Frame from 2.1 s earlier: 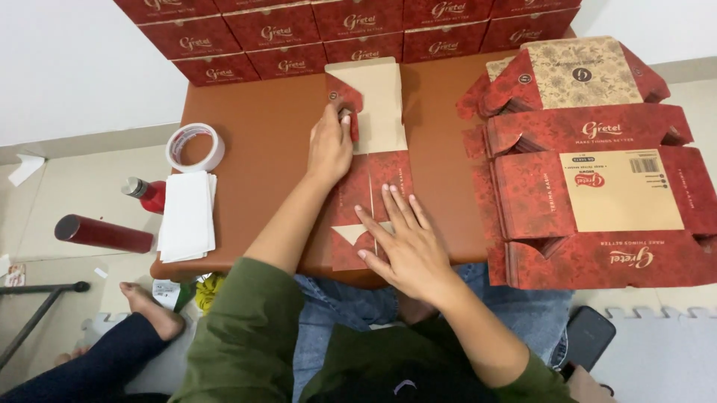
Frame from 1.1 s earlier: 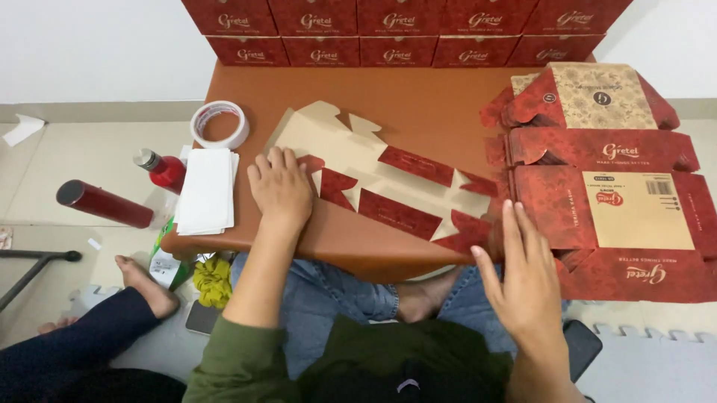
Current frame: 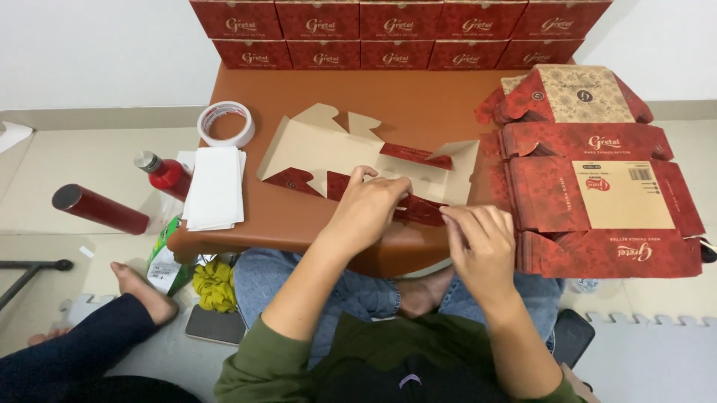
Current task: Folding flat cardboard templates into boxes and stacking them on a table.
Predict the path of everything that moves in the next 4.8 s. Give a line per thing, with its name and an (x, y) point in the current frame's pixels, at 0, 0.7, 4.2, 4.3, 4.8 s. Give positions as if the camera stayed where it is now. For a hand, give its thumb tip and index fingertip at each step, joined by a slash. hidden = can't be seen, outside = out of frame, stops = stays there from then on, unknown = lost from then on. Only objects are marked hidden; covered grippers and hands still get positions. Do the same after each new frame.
red and tan cardboard box: (370, 166) (372, 165) (360, 164) (361, 168) (373, 151)
left hand: (399, 194)/(406, 194) (402, 198)/(409, 201) (402, 221)/(411, 217) (396, 225)/(408, 221) (334, 193)/(340, 181)
right hand: (447, 213)/(441, 211) (440, 214)/(425, 214) (489, 227)/(455, 210) (482, 204)/(446, 176) (445, 228)/(443, 228)

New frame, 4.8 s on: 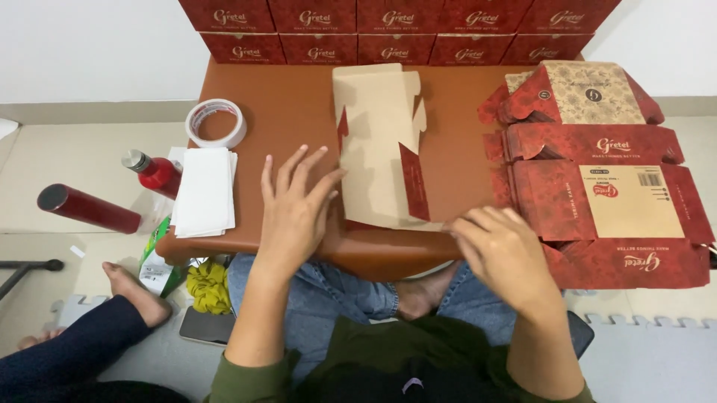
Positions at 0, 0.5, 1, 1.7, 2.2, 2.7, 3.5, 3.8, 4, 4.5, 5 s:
red and tan cardboard box: (379, 151) (368, 159) (364, 168) (373, 170) (374, 166) (374, 165) (366, 169) (362, 169) (361, 172) (394, 179) (393, 173)
left hand: (337, 195)/(344, 183) (365, 249)/(358, 246) (351, 241)/(345, 245) (359, 226)/(342, 235) (373, 229)/(346, 221) (372, 223)/(354, 231) (373, 224)/(358, 232) (373, 231)/(355, 220) (319, 214)/(304, 181) (372, 219)/(379, 200) (352, 198)/(344, 203)
right hand: (453, 232)/(450, 232) (383, 212)/(359, 197) (386, 208)/(385, 208) (385, 209)/(386, 209) (387, 224)/(384, 214) (435, 188)/(425, 173) (393, 205)/(377, 208) (392, 215)/(369, 213) (417, 205)/(392, 196) (413, 242)/(407, 231) (422, 228)/(417, 219)

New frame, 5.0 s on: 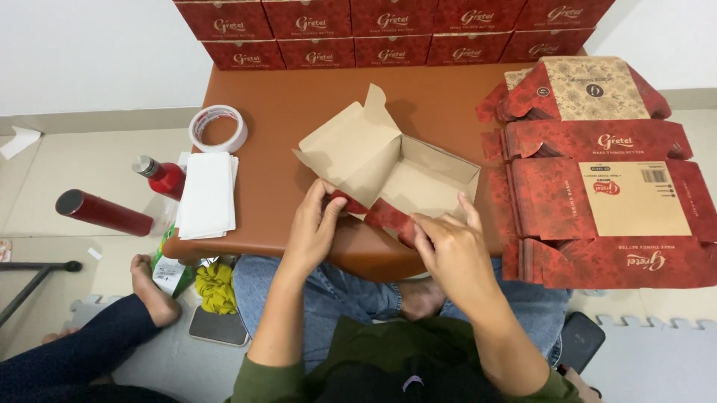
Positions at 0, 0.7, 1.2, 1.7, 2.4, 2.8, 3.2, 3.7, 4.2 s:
white paper sheet: (207, 195) (207, 195) (207, 195) (207, 195) (203, 191) (378, 222) (397, 169) (395, 190) (399, 187)
left hand: (349, 199)/(342, 204) (377, 207)/(390, 190) (380, 239)/(375, 203) (247, 230)/(237, 208) (200, 224)/(198, 219) (324, 257)/(336, 239) (355, 159)/(364, 140) (371, 160)/(375, 170) (368, 163)/(369, 167)
right hand: (420, 228)/(416, 219) (391, 233)/(391, 207) (420, 243)/(417, 212) (419, 249)/(415, 217) (426, 248)/(421, 220) (386, 244)/(379, 200) (433, 167)/(427, 164) (420, 170)/(414, 177) (430, 173)/(431, 172)

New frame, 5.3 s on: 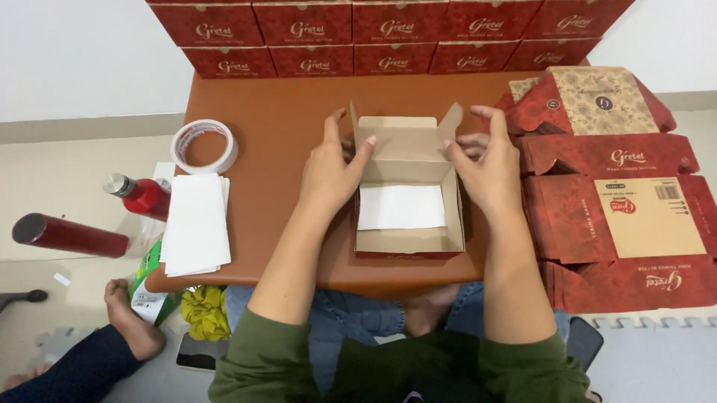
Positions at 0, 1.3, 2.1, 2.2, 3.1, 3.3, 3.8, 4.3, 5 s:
red and tan cardboard box: (408, 188) (429, 222) (425, 222) (426, 221) (420, 213) (420, 213) (420, 215) (416, 212) outside
left hand: (371, 142)/(341, 113) (364, 220)/(358, 182) (363, 247)/(373, 199) (365, 249)/(371, 199) (380, 243)/(377, 226) (382, 242)/(382, 230) (384, 245)/(384, 244) (383, 249)/(379, 241) (532, 49)/(548, 14)
right hand: (448, 145)/(476, 110) (478, 194)/(491, 165) (469, 229)/(462, 185) (473, 231)/(464, 187) (468, 234)/(467, 226) (468, 230)/(466, 228) (471, 231)/(467, 231) (468, 239)/(462, 234) outside

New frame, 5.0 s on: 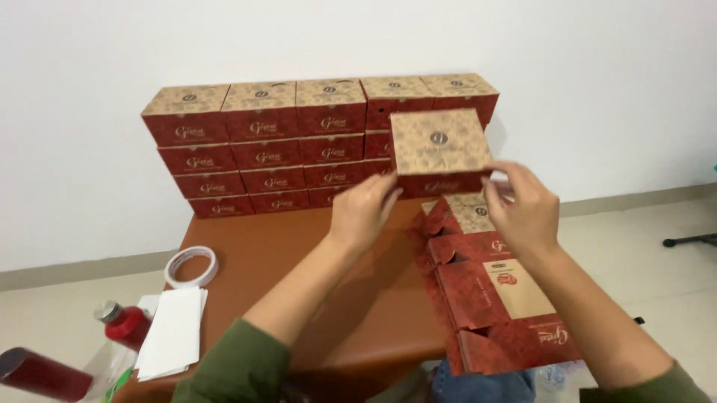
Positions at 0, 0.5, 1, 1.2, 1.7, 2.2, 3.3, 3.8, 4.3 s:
red and tan cardboard box: (440, 151) (459, 70) (456, 76) (457, 75) (456, 77) (461, 87) hidden hidden hidden
left hand: (392, 192)/(395, 174) (424, 98)/(421, 92) (423, 104)/(420, 87) (424, 105)/(421, 89) (425, 106)/(418, 87) (413, 261)/(406, 250) unknown
right hand: (488, 185)/(487, 166) (497, 86)/(496, 67) (488, 104)/(485, 65) (490, 99)/(485, 63) (486, 107)/(488, 62) (463, 232)/(457, 204) (374, 339)/(376, 304) stops

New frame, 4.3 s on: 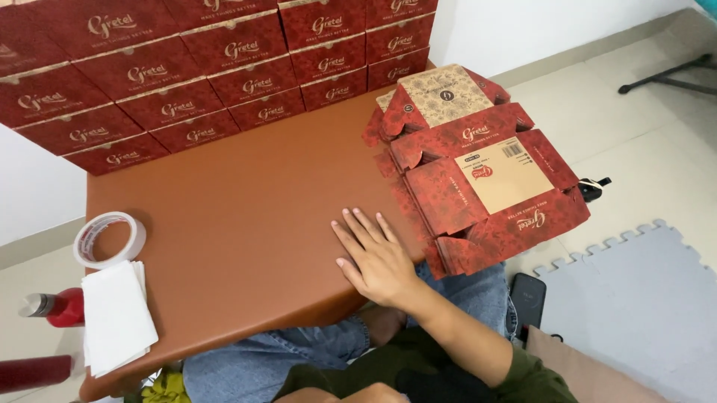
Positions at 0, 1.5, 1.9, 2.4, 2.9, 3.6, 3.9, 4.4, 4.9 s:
flat red and tan cardboard template: (482, 154) (500, 146) (493, 142) (495, 98) (460, 139) (345, 156) (315, 194) (304, 181) (295, 183)
right hand: (340, 262)/(334, 224) (518, 261)/(498, 235) (540, 210)/(526, 203) (539, 91)/(504, 68) (517, 209)/(498, 178) (437, 209)/(433, 244) (366, 250)/(357, 245) (372, 287)/(364, 245) (289, 298)/(286, 250)

